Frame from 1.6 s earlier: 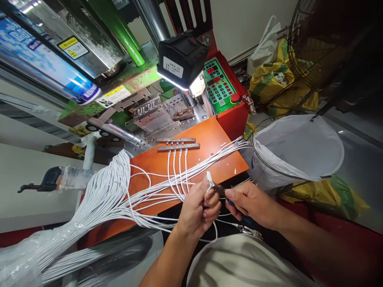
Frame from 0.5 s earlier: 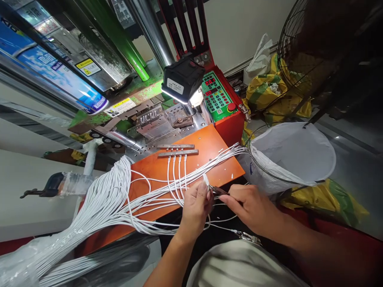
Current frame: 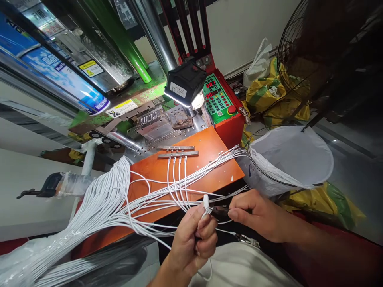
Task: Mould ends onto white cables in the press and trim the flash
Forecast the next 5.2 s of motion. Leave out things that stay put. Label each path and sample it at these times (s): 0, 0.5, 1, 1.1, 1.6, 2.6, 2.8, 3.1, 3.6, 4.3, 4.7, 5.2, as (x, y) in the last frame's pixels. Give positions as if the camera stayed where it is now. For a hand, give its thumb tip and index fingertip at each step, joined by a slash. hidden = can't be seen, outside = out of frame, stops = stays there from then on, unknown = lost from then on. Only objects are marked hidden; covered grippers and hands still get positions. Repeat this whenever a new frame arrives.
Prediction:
blue-handled cutting pliers: (224, 212) (246, 175) (308, 165) (306, 167) (325, 186) (257, 198) (237, 196) (231, 195) (252, 180) (246, 182) (242, 195) (221, 211)
white cable with moulded end: (207, 211) (185, 207) (208, 200) (217, 198) (224, 189) (227, 197) (222, 201) (215, 201) (256, 240) (248, 238) hidden hidden
white cable with moulded end: hidden hidden hidden hidden hidden hidden hidden hidden hidden hidden (233, 231) (212, 227)
small white plastic offcut: (206, 201) (233, 164) (296, 154) (294, 152) hidden hidden hidden hidden hidden hidden hidden hidden
left hand: (205, 206)/(200, 226) (183, 201)/(191, 210) (208, 199)/(208, 196) (217, 196)/(217, 198) (226, 188)/(225, 195) (231, 190)/(231, 200) (223, 193)/(226, 205) (217, 194)/(219, 204) (257, 254)/(260, 236) (219, 241)/(228, 236) (229, 238)/(227, 241) (215, 235)/(215, 237)
right hand: (226, 215)/(243, 229) (249, 183)/(262, 197) (303, 169)/(317, 184) (295, 171)/(310, 185) (318, 193)/(325, 192) (253, 206)/(265, 212) (235, 201)/(248, 205) (229, 201)/(243, 204) (241, 184)/(251, 194) (240, 193)/(244, 198) (239, 207)/(241, 214) (215, 226)/(215, 228)

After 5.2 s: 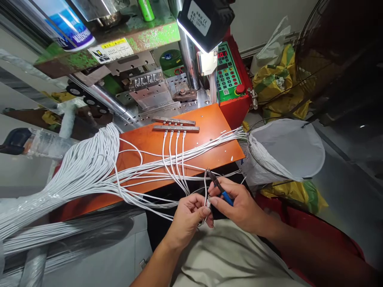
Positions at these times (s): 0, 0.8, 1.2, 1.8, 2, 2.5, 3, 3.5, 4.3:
blue-handled cutting pliers: (219, 187) (205, 183) (202, 190) (204, 192) (206, 186) (206, 191) stops
white cable with moulded end: (207, 201) (190, 194) (188, 190) (190, 191) (190, 189) (191, 190) (193, 187) stops
left hand: (211, 208)/(208, 210) (185, 186)/(188, 190) (183, 187)/(185, 188) (185, 186)/(187, 189) (184, 185)/(186, 188) (185, 188)/(188, 187) (188, 183)/(197, 185) (192, 191)/(191, 181) (191, 191)/(191, 182)
right hand: (212, 199)/(211, 202) (208, 189)/(212, 206) (204, 197)/(212, 204) (206, 198)/(215, 208) (209, 192)/(218, 203) (209, 196)/(219, 205) (209, 195)/(221, 203) (209, 193)/(216, 201) (208, 194)/(218, 200)

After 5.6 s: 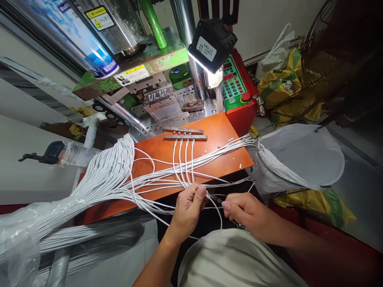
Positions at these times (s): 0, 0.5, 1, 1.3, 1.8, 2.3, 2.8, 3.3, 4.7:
blue-handled cutting pliers: (220, 203) (219, 193) (218, 195) (220, 198) (224, 202) (228, 202) (233, 195) (240, 193) (229, 194)
white cable with moulded end: (207, 195) (206, 191) (205, 193) (207, 193) (211, 195) (213, 196) (218, 197) (225, 195) (215, 196)
left hand: (203, 189)/(204, 205) (200, 186)/(205, 199) (201, 187)/(205, 202) (203, 187)/(206, 200) (208, 189)/(213, 200) (214, 187)/(210, 205) (217, 191)/(214, 211) (221, 194)/(220, 210) (212, 201)/(217, 204)
right hand: (221, 202)/(235, 224) (222, 199)/(230, 206) (220, 200)/(229, 209) (222, 201)/(234, 215) (223, 204)/(239, 223) (230, 200)/(251, 224) (236, 201)/(249, 204) (245, 197)/(257, 201) (231, 200)/(242, 206)

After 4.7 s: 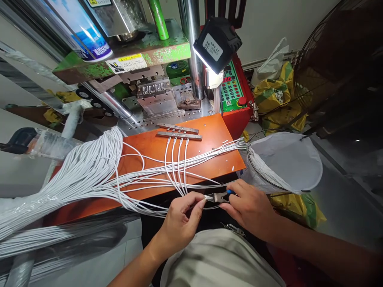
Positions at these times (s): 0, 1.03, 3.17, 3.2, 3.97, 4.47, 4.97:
blue-handled cutting pliers: (221, 196) (231, 197) (225, 198) (219, 198) (160, 121) (161, 128) (166, 129)
white cable with moulded end: (207, 198) (218, 194) (172, 219) (168, 213) (142, 116) (144, 120) (152, 124)
left hand: (204, 203)/(208, 206) (206, 210)/(213, 208) (171, 226)/(182, 227) (166, 218)/(180, 217) (141, 115)/(146, 118) (144, 119)/(149, 122) (147, 123)/(155, 122)
right hand: (222, 202)/(232, 208) (250, 187)/(250, 204) (218, 207)/(222, 214) (212, 208)/(216, 216) (160, 122)/(172, 138) (162, 130)/(172, 142) (165, 130)/(176, 140)

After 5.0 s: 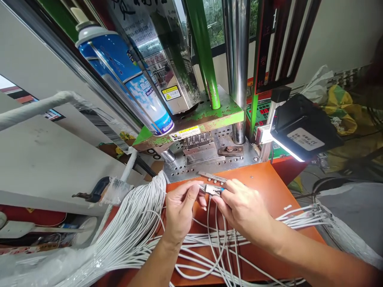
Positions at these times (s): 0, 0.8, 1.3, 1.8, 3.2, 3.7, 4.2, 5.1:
blue-handled cutting pliers: (215, 191) (214, 192) (211, 200) (214, 191) (214, 192) (214, 209) (214, 192) (215, 195)
white cable with moulded end: (201, 187) (200, 190) (199, 194) (199, 190) (200, 190) (200, 198) (199, 190) (200, 192)
left hand: (197, 187)/(203, 184) (195, 188)/(204, 189) (194, 187)/(195, 203) (195, 187)/(202, 197) (195, 188)/(200, 197) (195, 191)/(198, 205) (196, 188)/(200, 197) (196, 188)/(204, 194)
right hand: (215, 195)/(225, 205) (214, 200)/(226, 214) (209, 199)/(228, 225) (215, 195)/(226, 206) (214, 197)/(225, 205) (211, 202)/(235, 228) (215, 198)/(227, 207) (216, 201)/(227, 211)

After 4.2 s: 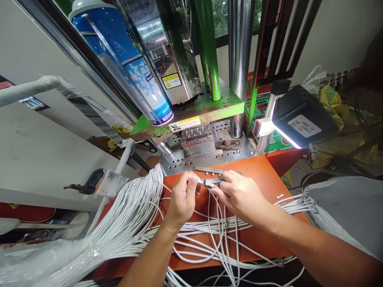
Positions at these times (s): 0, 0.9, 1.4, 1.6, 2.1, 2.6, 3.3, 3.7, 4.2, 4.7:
blue-handled cutting pliers: (212, 183) (214, 184) (243, 217) (253, 222) (294, 168) (273, 238) (265, 234) (276, 232) (321, 232) outside
white cable with moulded end: (198, 180) (200, 180) (222, 199) (232, 201) (224, 227) (256, 240) (254, 239) (265, 241) (306, 249) (269, 244)
left hand: (195, 178)/(199, 187) (196, 177)/(204, 182) (229, 189)/(218, 212) (236, 202)/(226, 221) (214, 240)/(205, 259) (259, 241)/(253, 240) (263, 253)/(252, 246) (273, 250)/(264, 254) (320, 258)/(304, 259) (272, 255)/(268, 249)
right hand: (213, 188)/(224, 196) (215, 190)/(225, 199) (245, 214)/(268, 250) (259, 220)/(277, 258) (311, 180)/(311, 193) (281, 252)/(281, 255) (273, 247)/(279, 257) (287, 245)/(298, 256) (331, 248)/(347, 266) outside

